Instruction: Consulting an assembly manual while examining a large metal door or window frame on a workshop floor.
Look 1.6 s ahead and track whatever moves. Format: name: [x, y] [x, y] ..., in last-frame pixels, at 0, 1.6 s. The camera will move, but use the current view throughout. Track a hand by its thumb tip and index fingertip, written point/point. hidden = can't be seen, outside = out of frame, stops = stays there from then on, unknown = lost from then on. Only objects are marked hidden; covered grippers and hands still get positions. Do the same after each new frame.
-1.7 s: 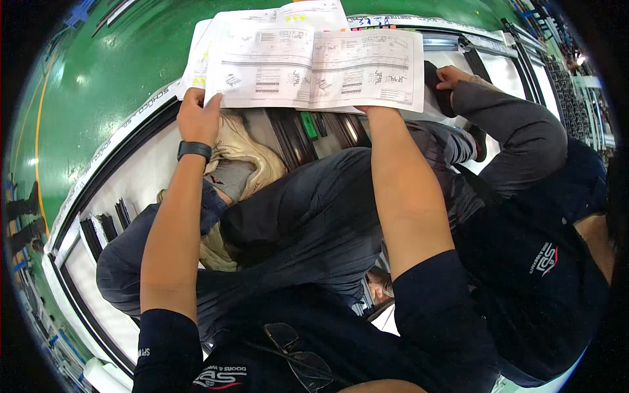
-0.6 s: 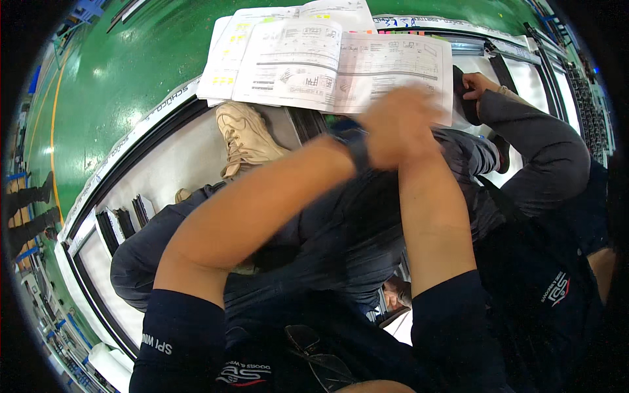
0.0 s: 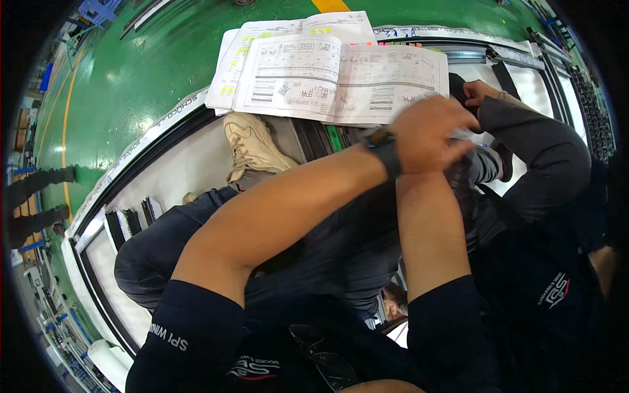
left hand: [462, 147]/[467, 125] [280, 87]/[275, 85]
right hand: [431, 132]/[420, 125] [371, 68]/[329, 44]

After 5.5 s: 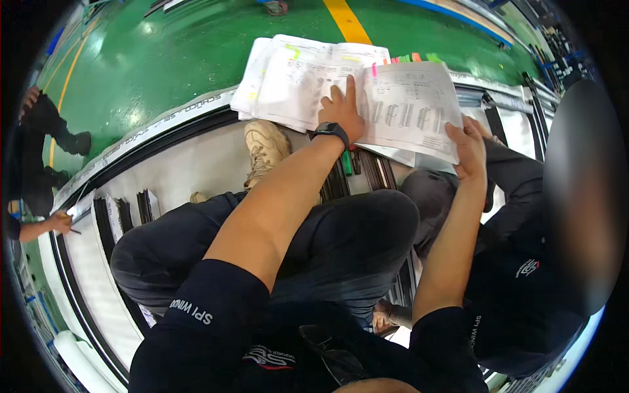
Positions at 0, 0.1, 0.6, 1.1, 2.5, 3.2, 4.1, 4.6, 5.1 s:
assembly manual with colored tabs: [366, 100] [367, 88] [240, 41] [165, 120] [166, 133] [161, 131] [170, 123] [181, 116] [250, 114]
left hand: [353, 115]/[345, 76] [355, 101]/[337, 60] [167, 65]/[149, 44] [130, 135]/[118, 121] [152, 154]/[145, 138] [147, 152]/[142, 136] [138, 148]/[126, 136] [144, 157]/[145, 150] [212, 152]/[204, 144]
right hand: [445, 126]/[443, 113] [460, 109]/[458, 92] [345, 47]/[344, 38] [196, 114]/[202, 107] [194, 152]/[194, 145] [186, 151]/[187, 146] [201, 136]/[199, 129] [224, 113]/[223, 105] [310, 119]/[307, 112]

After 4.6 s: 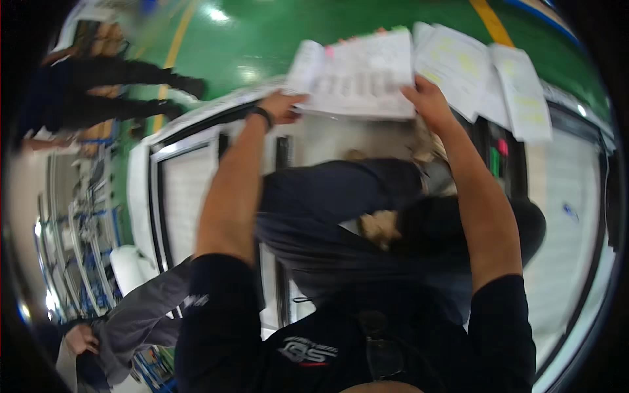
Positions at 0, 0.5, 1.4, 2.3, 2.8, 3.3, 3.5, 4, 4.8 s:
assembly manual with colored tabs: [352, 77] [428, 95] [416, 81] [384, 26] [407, 75] [407, 82] [413, 86] [402, 87] [405, 81]
left hand: [301, 106]/[300, 100] [386, 120]/[374, 110] [363, 92]/[362, 104] [307, 91]/[351, 58] [408, 96]/[407, 92] [414, 101]/[392, 110] [409, 99]/[362, 96] [397, 101]/[365, 84] unknown
right hand: [403, 86]/[399, 78] [480, 118]/[476, 109] [464, 88]/[461, 72] [492, 33]/[479, 2] [478, 105]/[475, 95] [486, 111]/[484, 108] [491, 115]/[488, 113] [488, 114]/[485, 110] [485, 113]/[484, 109]

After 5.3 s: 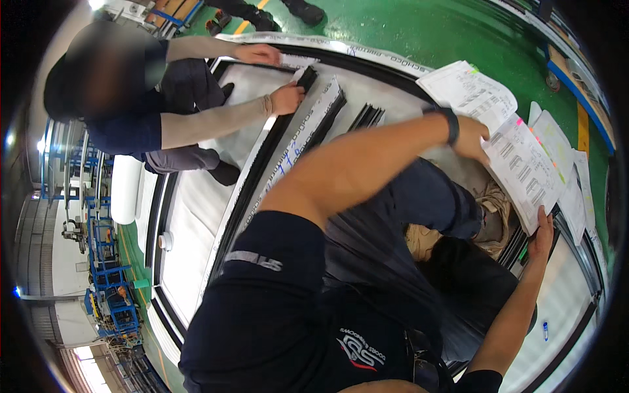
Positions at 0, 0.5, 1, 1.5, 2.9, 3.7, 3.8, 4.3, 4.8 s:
assembly manual with colored tabs: [496, 138] [517, 163] [515, 162] [505, 152] [514, 138] [520, 144] [519, 145] [518, 148] [514, 144]
left hand: [489, 158]/[483, 136] [303, 78]/[305, 76] [316, 70]/[303, 76] [339, 83]/[325, 69] [515, 98]/[509, 80] [518, 113]/[514, 95] [521, 116]/[518, 96] [525, 124]/[521, 103] [515, 122]/[510, 102]
right hand: [543, 211]/[543, 207] [552, 230]/[550, 225] [551, 230]/[548, 226] [548, 219]/[546, 215] stops

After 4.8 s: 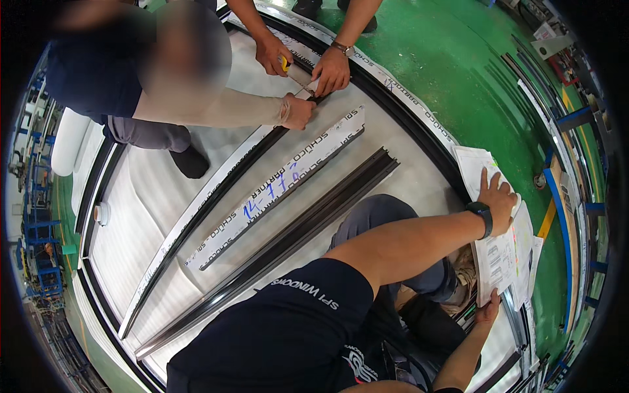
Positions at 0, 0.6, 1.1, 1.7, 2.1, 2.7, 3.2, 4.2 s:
left hand: [508, 221]/[510, 202] [455, 231]/[468, 209] [455, 234]/[474, 219] [461, 228]/[476, 216] [464, 224]/[479, 215] [461, 256]/[479, 246] [478, 294]/[496, 278] [483, 278]/[482, 275]

